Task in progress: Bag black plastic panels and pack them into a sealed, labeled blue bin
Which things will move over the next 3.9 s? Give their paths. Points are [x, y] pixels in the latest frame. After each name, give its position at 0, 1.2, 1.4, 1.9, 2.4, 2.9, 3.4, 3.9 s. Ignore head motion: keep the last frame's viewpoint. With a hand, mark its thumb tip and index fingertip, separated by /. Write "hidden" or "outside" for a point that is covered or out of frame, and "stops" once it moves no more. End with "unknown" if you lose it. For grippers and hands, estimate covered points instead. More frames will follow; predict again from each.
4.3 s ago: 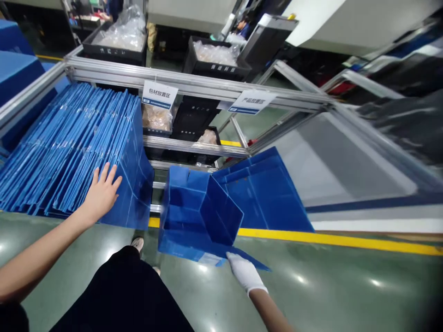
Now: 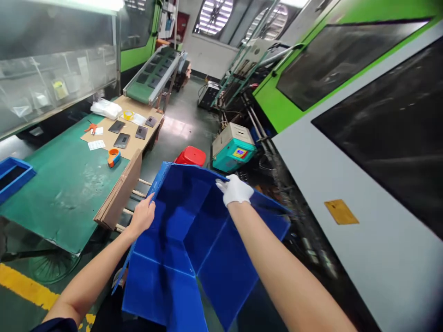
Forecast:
blue corrugated plastic bin: [197, 244] [186, 192] [177, 186] [178, 188] [180, 186] [198, 185] [197, 185] [192, 187]
left hand: [153, 201]/[156, 194] [144, 187]/[139, 176] [142, 187]/[136, 179] [144, 183]/[134, 175] [193, 255]/[200, 251] [198, 228]/[189, 225] [196, 229]/[187, 225] [186, 224]/[182, 219]

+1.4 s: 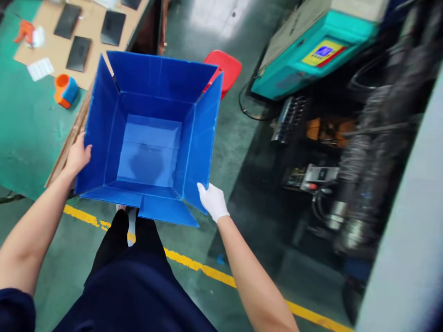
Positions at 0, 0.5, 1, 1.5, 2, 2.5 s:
blue corrugated plastic bin: [149, 138] [147, 143] [150, 139] [171, 139] [165, 141] [155, 145]
left hand: [94, 145]/[87, 132] [91, 141]/[80, 127] [153, 222]/[165, 217] [161, 198]/[157, 190] [156, 200]/[154, 190] [138, 197]/[142, 187]
right hand: [200, 184]/[198, 189] [205, 188]/[203, 192] [204, 186]/[199, 188] [208, 181]/[203, 183] [202, 180]/[198, 182] [210, 173]/[207, 177]

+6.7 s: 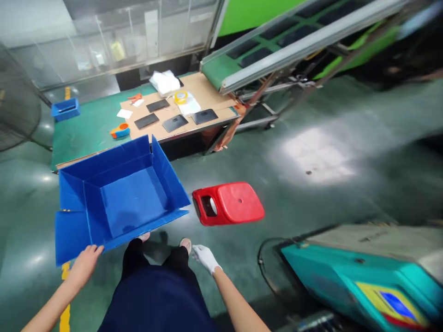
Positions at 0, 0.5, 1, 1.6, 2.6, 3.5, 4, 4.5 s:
blue corrugated plastic bin: [121, 198] [139, 199] [139, 160] [143, 157] [145, 150] [138, 152] [128, 191] [130, 190]
left hand: [93, 256]/[105, 247] [88, 264]/[92, 254] [174, 170]/[164, 165] [175, 178]/[168, 174] [189, 176]/[183, 165] [180, 176]/[170, 166] [191, 191]/[180, 175] [187, 202]/[176, 187]
right hand: [194, 244]/[194, 249] [249, 229]/[249, 232] [252, 213]/[258, 214] [170, 165]/[166, 166] [163, 163]/[156, 163] [166, 156]/[163, 157] [169, 158]/[172, 162] [161, 162]/[163, 164]

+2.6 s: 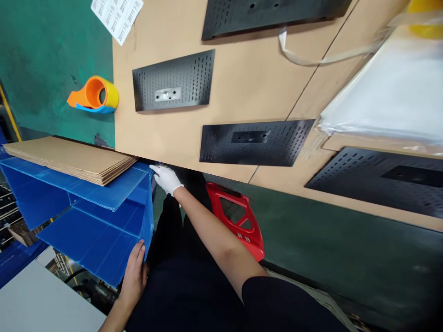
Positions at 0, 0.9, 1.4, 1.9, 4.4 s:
blue corrugated plastic bin: [87, 217] [44, 265] [65, 248] [52, 270] hidden
left hand: [142, 261]/[144, 247] [134, 251]/[127, 237] [139, 264]/[136, 248] [136, 257]/[135, 239] [96, 177]/[97, 173]
right hand: [155, 176]/[149, 167] [156, 181]/[156, 172] [128, 231]/[137, 227] [120, 221]/[121, 226] [281, 277]/[281, 266]

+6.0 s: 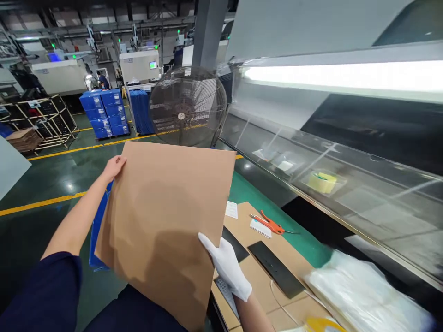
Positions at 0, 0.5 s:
brown cardboard sheet: [166, 226] [135, 236]
left hand: [129, 157]/[125, 159] [105, 204]/[103, 200]
right hand: [200, 231]/[195, 228] [160, 195]/[164, 193]

